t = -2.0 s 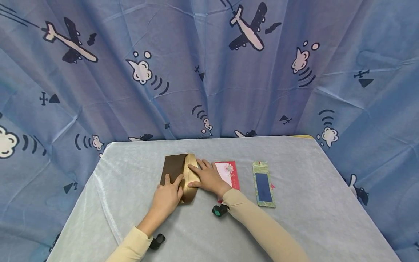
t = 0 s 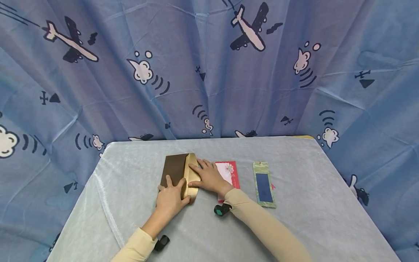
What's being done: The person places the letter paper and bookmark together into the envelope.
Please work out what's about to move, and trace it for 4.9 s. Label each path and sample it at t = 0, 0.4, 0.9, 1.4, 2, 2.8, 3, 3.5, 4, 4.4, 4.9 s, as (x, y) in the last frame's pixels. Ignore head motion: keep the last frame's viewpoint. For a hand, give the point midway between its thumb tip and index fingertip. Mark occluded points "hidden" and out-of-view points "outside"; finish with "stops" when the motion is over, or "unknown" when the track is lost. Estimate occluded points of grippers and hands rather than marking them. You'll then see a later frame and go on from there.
right hand: (196, 174) (200, 172) (211, 169) (224, 167) (231, 169) (237, 173) stops

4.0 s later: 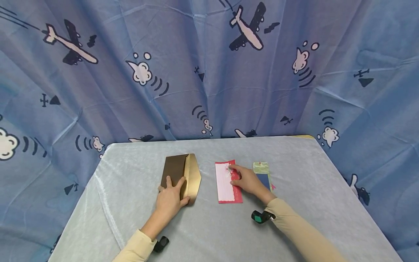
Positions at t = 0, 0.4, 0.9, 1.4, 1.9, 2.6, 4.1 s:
red and white letter paper: (228, 182) (228, 182) (228, 182) (227, 181) (226, 178) (222, 177) (210, 174)
right hand: (237, 174) (238, 173) (238, 173) (237, 171) (236, 168) (232, 166) (220, 163)

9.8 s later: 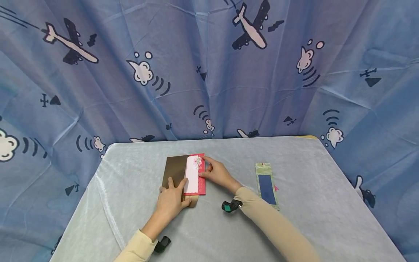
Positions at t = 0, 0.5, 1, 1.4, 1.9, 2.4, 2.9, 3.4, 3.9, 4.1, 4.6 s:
right hand: (208, 165) (211, 171) (211, 172) (211, 171) (210, 172) (210, 171) (210, 171) (210, 171) (209, 171) (209, 171) (206, 174)

